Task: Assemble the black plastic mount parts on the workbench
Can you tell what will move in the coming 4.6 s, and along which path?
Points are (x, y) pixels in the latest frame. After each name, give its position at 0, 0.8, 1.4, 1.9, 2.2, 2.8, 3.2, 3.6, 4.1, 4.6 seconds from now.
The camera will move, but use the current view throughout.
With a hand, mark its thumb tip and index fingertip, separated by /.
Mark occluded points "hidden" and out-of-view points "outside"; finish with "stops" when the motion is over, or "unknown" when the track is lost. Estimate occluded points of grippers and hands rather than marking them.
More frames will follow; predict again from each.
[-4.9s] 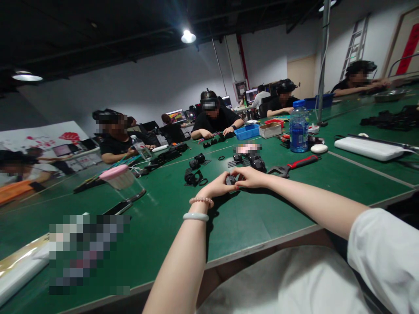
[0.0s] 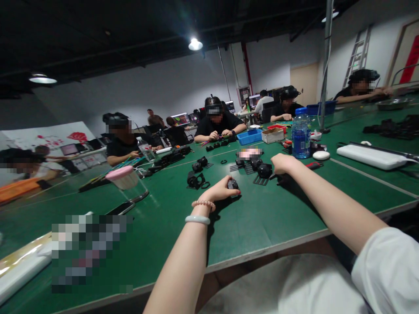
black plastic mount with threaded collar: (233, 185) (232, 185) (232, 184) (232, 184) (232, 185) (231, 185) (230, 184) (228, 182) (228, 179) (224, 182)
adjustable wrench with red and black handle: (306, 167) (306, 167) (306, 167) (294, 171) (286, 177) (269, 189) (265, 186) (264, 184) (257, 178) (257, 180)
left hand: (239, 193)/(236, 183) (239, 193)/(236, 182) (239, 192)/(236, 181) (239, 192)/(235, 181) (238, 192)/(235, 182) (238, 192)/(235, 182) (236, 190)/(236, 183) (232, 187)/(235, 181) (225, 181)/(233, 170) (220, 170)/(233, 171)
right hand: (278, 173)/(275, 167) (266, 167)/(267, 166) (263, 164)/(268, 163) (283, 179)/(283, 175) unknown

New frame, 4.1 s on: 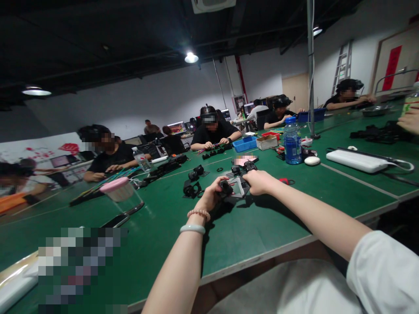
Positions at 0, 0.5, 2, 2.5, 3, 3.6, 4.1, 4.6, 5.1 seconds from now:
left hand: (222, 190)/(229, 179) (217, 179)/(229, 180) (222, 181)/(230, 186) (221, 181)/(230, 184) (218, 180)/(229, 182) (217, 179)/(230, 180) (215, 183)/(229, 179) (216, 185)/(229, 180) (214, 187)/(227, 179)
right hand: (253, 187)/(248, 185) (250, 190)/(244, 186) (244, 198)/(242, 192) (246, 195)/(242, 190) (246, 194)/(240, 189) (246, 194)/(241, 189) (244, 192)/(238, 186) stops

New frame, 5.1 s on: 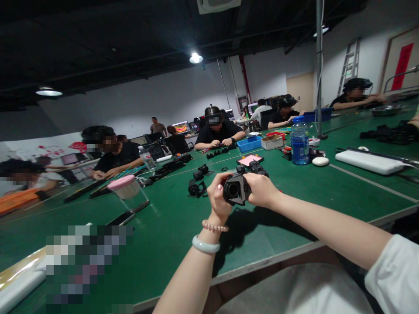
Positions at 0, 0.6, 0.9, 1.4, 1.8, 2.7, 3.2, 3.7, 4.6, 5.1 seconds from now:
black plastic mount with threaded collar: (233, 189) (233, 188) (232, 187) (231, 186) (231, 187) (229, 185) (221, 182) (222, 185) (227, 189) (233, 191)
adjustable wrench with red and black handle: (253, 189) (253, 188) (252, 187) (252, 188) (252, 189) (250, 187) (255, 183) (259, 178) (255, 183) (255, 187)
left hand: (222, 185)/(234, 177) (222, 185)/(233, 178) (221, 184)/(232, 177) (220, 184)/(231, 176) (220, 185)/(230, 176) (220, 182)/(230, 175) (212, 180)/(220, 173) (214, 174)/(229, 173) (221, 176)/(233, 179) (225, 177)/(236, 181)

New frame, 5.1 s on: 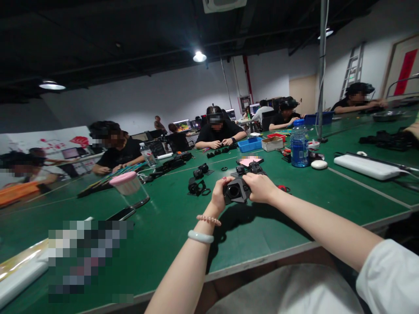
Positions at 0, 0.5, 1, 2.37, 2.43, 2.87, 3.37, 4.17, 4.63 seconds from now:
left hand: (225, 177)/(235, 181) (225, 178)/(236, 181) (223, 178)/(236, 180) (219, 182)/(230, 175) stops

